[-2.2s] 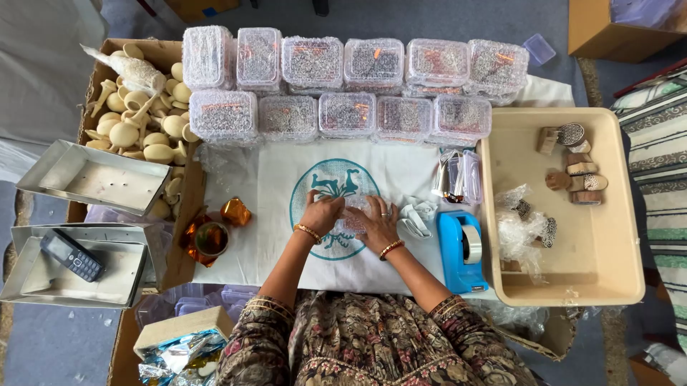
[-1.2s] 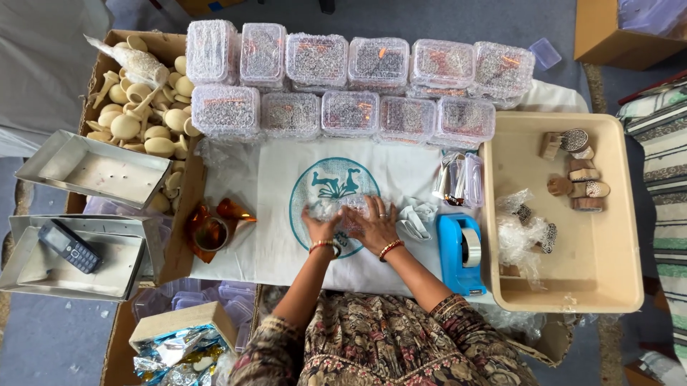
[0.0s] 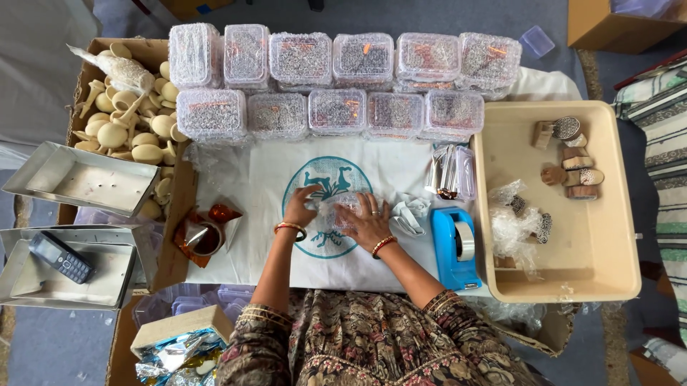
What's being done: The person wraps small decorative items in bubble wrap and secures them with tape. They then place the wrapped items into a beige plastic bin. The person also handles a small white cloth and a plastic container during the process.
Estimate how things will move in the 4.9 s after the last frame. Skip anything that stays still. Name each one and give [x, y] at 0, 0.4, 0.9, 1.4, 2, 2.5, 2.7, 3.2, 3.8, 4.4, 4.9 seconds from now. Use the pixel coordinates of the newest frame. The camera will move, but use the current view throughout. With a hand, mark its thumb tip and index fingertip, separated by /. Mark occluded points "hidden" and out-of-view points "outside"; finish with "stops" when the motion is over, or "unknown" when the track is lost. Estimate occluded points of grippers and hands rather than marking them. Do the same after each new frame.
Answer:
bubble-wrapped plastic container: [342, 212] [343, 211] [343, 212] [344, 210] [347, 210] [354, 208] [354, 208] [356, 208] [352, 211] stops
left hand: [312, 209]/[320, 187] [310, 198]/[313, 198] [338, 233]/[331, 203] [322, 204]/[324, 204] [345, 210]/[329, 190] [345, 209]/[341, 198] [347, 202]/[340, 192] [352, 202]/[352, 187] [348, 207]/[347, 191] [356, 228]/[366, 202] [353, 230]/[356, 213]
right hand: [341, 233]/[336, 206] [342, 233]/[336, 205] [343, 232]/[339, 206] [342, 231]/[336, 205] [345, 234]/[346, 198] [370, 214]/[369, 180] [362, 214]/[368, 181] [354, 222]/[363, 177] [363, 212]/[358, 202] [364, 214]/[367, 192] [361, 216]/[360, 212]

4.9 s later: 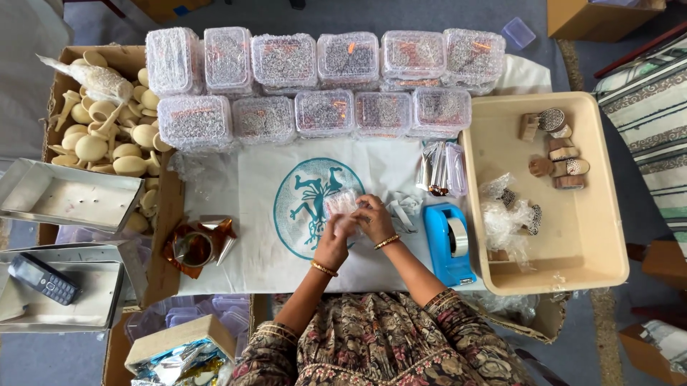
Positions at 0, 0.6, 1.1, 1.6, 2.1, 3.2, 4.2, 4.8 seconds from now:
bubble-wrapped plastic container: [342, 211] [344, 211] [345, 206] [348, 202] [349, 199] [344, 198] [339, 194] [335, 193]
left hand: [346, 232]/[348, 216] [344, 226]/[345, 211] [342, 219]/[346, 211] [346, 219]/[358, 209] [349, 237]/[350, 211] [338, 235]/[344, 212] [341, 226]/[350, 205] [336, 225]/[347, 204]
right hand: [354, 217]/[353, 214] [356, 217]/[355, 217] [363, 221]/[353, 210] [361, 222]/[360, 219] [360, 226]/[352, 209] [358, 229]/[351, 219] [357, 245]/[348, 223] [505, 248]/[507, 236]

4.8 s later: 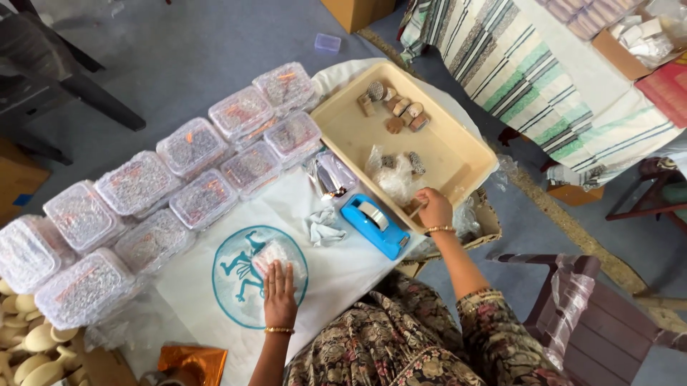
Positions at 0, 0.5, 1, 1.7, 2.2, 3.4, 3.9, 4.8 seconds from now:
right hand: [424, 204]/[418, 194] [425, 207]/[430, 199] [390, 182]/[398, 176] [417, 174]/[423, 161] [317, 266]/[315, 248] [419, 264]/[419, 257] [315, 283]/[290, 258] [310, 281]/[290, 260]

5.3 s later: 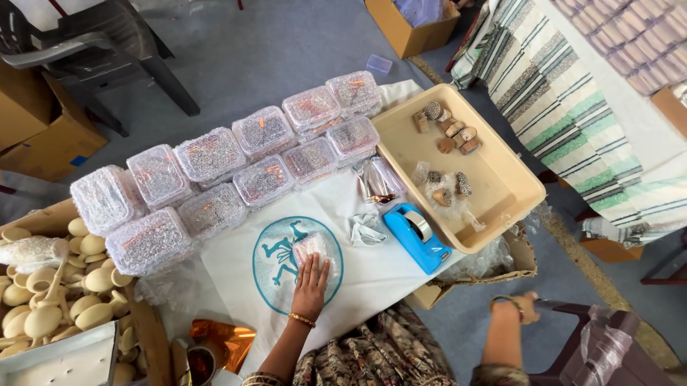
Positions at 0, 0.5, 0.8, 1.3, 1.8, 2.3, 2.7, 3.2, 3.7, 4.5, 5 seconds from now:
small white cloth: [366, 229] [362, 232] [358, 241] [361, 232] [344, 201] stops
left hand: [320, 280]/[326, 258] [321, 282]/[325, 261] [322, 283]/[327, 261] [321, 283]/[328, 262] [323, 283]/[328, 261] [320, 281]/[327, 259] [326, 281]/[330, 260] [326, 272]/[320, 250] [282, 243]/[277, 232] [303, 278]/[306, 254] [325, 282]/[315, 266]
right hand: [530, 275]/[548, 284] [376, 246]/[364, 223] [368, 248]/[360, 242] [361, 249]/[358, 232] [350, 246]/[346, 223] [386, 295]/[388, 271] [350, 274]/[330, 256] [333, 276]/[313, 245] [332, 250]/[327, 235] [330, 259]/[326, 248] [345, 266]/[323, 255]

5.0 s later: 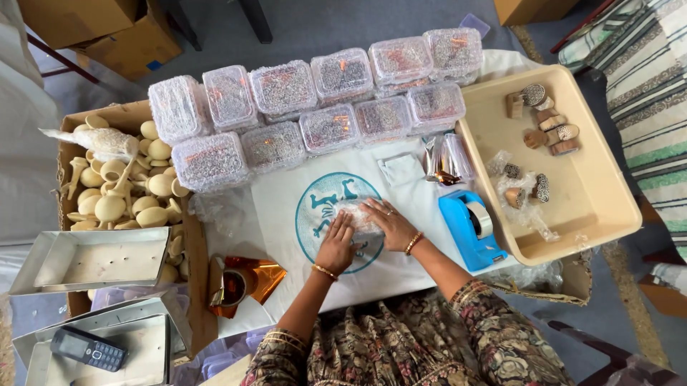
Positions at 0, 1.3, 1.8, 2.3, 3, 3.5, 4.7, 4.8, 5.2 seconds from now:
oval patterned wooden stamp: [542, 188] [542, 188] [542, 188] [542, 188] [542, 188] [542, 188] [542, 188] [542, 188] [525, 183]
left hand: [359, 243]/[353, 226] [371, 241]/[362, 213] [374, 245]/[358, 214] [374, 247]/[355, 212] [369, 247]/[357, 212] [371, 248]/[362, 212] stops
right hand: [382, 234]/[364, 217] [369, 217]/[359, 200] [356, 207]/[351, 205] [348, 214]/[346, 198] [374, 237]/[367, 209] [376, 236]/[366, 211] [445, 204]/[442, 191] [503, 188]/[507, 182] [518, 185]/[541, 174]

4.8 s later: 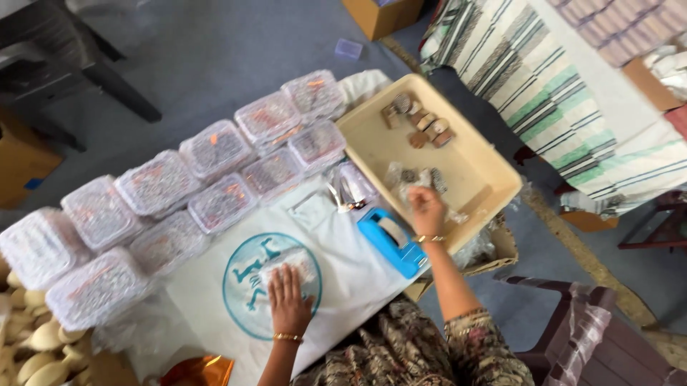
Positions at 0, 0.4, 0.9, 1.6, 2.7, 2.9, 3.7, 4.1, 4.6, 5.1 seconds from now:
oval patterned wooden stamp: [438, 181] [436, 174] [401, 158] [396, 174] [396, 174] [396, 174] hidden hidden hidden hidden
reddish wooden stamp: [442, 138] [442, 138] [442, 138] [442, 138] [442, 138] [405, 107] [407, 139] [408, 158] stops
pale-faced wooden stamp: [437, 128] [437, 128] [437, 128] [425, 141] [393, 134] [399, 127] hidden hidden hidden hidden
left hand: [313, 296]/[292, 267] [316, 292]/[296, 263] [318, 297]/[294, 268] [320, 303]/[294, 274] [323, 296]/[299, 265] [326, 297]/[301, 266] [322, 294]/[306, 266] [323, 299]/[301, 269] [304, 301]/[289, 275] [290, 298]/[283, 274]
right hand: [411, 194]/[412, 188] [431, 179]/[445, 161] [405, 156]/[408, 139] [415, 136]/[419, 120] [407, 125]/[414, 118] [397, 131]/[406, 111] [391, 135]/[387, 120] [322, 278]/[299, 271] [320, 281]/[299, 268] [319, 284]/[302, 272]

